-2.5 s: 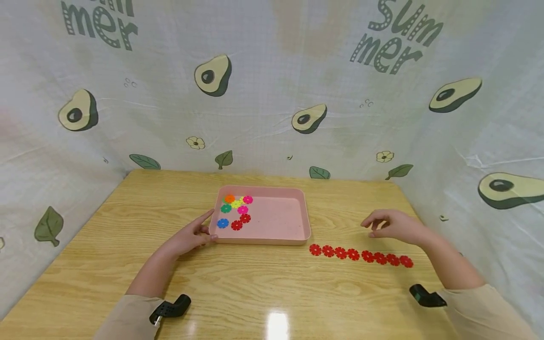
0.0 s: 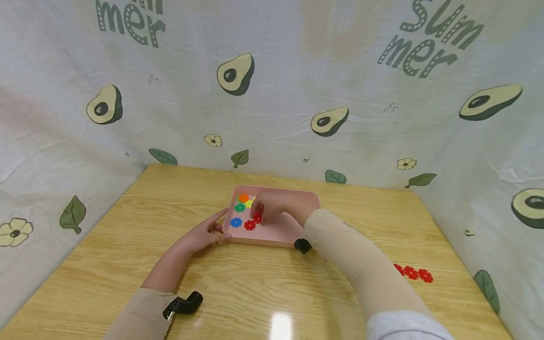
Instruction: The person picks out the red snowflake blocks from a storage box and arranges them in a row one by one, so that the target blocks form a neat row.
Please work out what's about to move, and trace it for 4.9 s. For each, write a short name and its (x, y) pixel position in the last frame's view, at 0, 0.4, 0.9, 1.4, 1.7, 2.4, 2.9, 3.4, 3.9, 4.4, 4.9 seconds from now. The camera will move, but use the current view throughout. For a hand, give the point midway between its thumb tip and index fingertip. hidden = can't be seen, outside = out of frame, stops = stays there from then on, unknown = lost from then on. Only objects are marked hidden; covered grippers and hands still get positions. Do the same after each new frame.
red snowflake block: (257, 218) (257, 218) (260, 218) (266, 220) (276, 222) (320, 224) (352, 232) (387, 244) (417, 262) (437, 268) (445, 275)
right hand: (258, 223) (257, 223) (259, 223) (268, 224) (274, 229) (320, 231) (353, 238) (389, 252) (418, 270) (439, 275) (449, 280)

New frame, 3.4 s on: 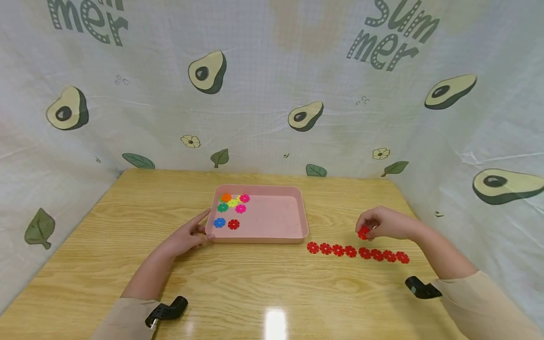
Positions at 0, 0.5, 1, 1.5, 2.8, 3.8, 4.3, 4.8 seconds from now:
red snowflake block: (364, 232) (391, 247) (410, 251) (418, 257) stops
right hand: (366, 239) (393, 254) (413, 257) (422, 261) (374, 241) (298, 233) (264, 222) (239, 218)

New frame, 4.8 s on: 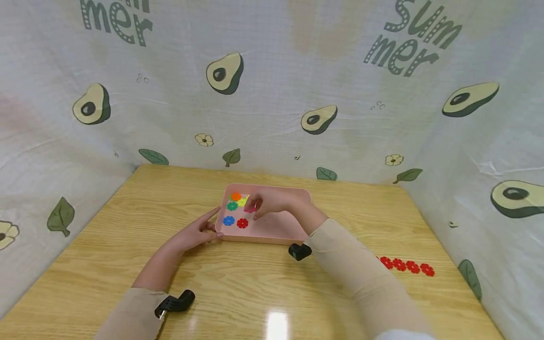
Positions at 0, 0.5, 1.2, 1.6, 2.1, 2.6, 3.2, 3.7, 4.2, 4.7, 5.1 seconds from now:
red snowflake block: (242, 223) (242, 223) (241, 223) (242, 223) (248, 225) (263, 223) (298, 222) (330, 229) (362, 236) (391, 243) (414, 249)
right hand: (250, 217) (242, 225) (241, 229) (242, 229) (248, 230) (262, 227) (299, 225) (333, 233) (367, 239) (398, 246) (419, 252)

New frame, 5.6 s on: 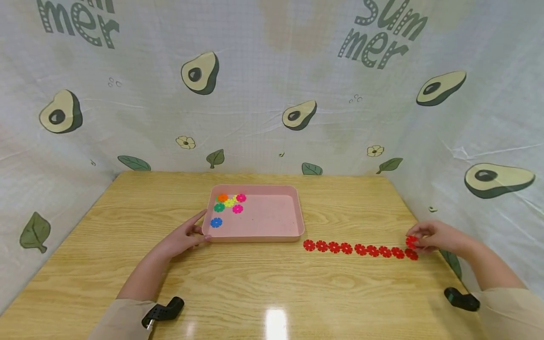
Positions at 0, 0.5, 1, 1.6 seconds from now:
red snowflake block: (412, 242) (423, 248) (424, 252) (425, 255)
right hand: (418, 244) (429, 250) stops

